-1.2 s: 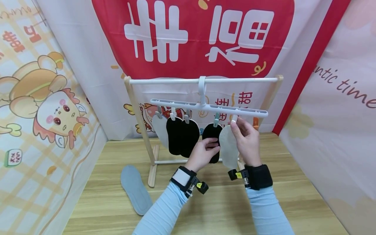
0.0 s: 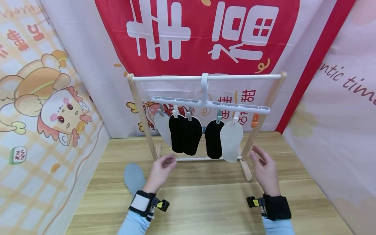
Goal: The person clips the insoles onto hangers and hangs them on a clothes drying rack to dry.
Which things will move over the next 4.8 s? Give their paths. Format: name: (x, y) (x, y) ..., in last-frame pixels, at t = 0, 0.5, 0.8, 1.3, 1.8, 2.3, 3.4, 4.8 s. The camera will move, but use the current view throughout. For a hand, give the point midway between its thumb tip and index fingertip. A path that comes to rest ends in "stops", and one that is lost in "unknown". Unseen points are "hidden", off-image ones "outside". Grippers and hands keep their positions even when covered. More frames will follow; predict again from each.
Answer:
blue-gray insole: (136, 183) (136, 183) (136, 183) (136, 183) (136, 183) (141, 184) (151, 173) (211, 166)
left hand: (173, 158) (151, 173) (138, 181) (125, 191) (123, 182) (126, 175) (138, 163) (203, 152)
right hand: (249, 149) (252, 169) (248, 177) (242, 182) (241, 181) (240, 179) (252, 152) (253, 121)

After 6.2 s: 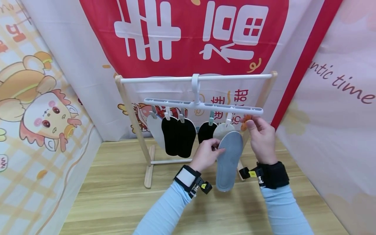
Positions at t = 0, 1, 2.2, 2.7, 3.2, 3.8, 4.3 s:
blue-gray insole: (229, 161) (235, 159) (238, 155) (239, 154) (237, 152) (235, 151) (234, 148)
left hand: (222, 147) (229, 146) (231, 142) (230, 143) (228, 143) (226, 144) (221, 145)
right hand: (243, 117) (243, 117) (243, 116) (241, 119) (238, 122) (238, 124) (242, 128)

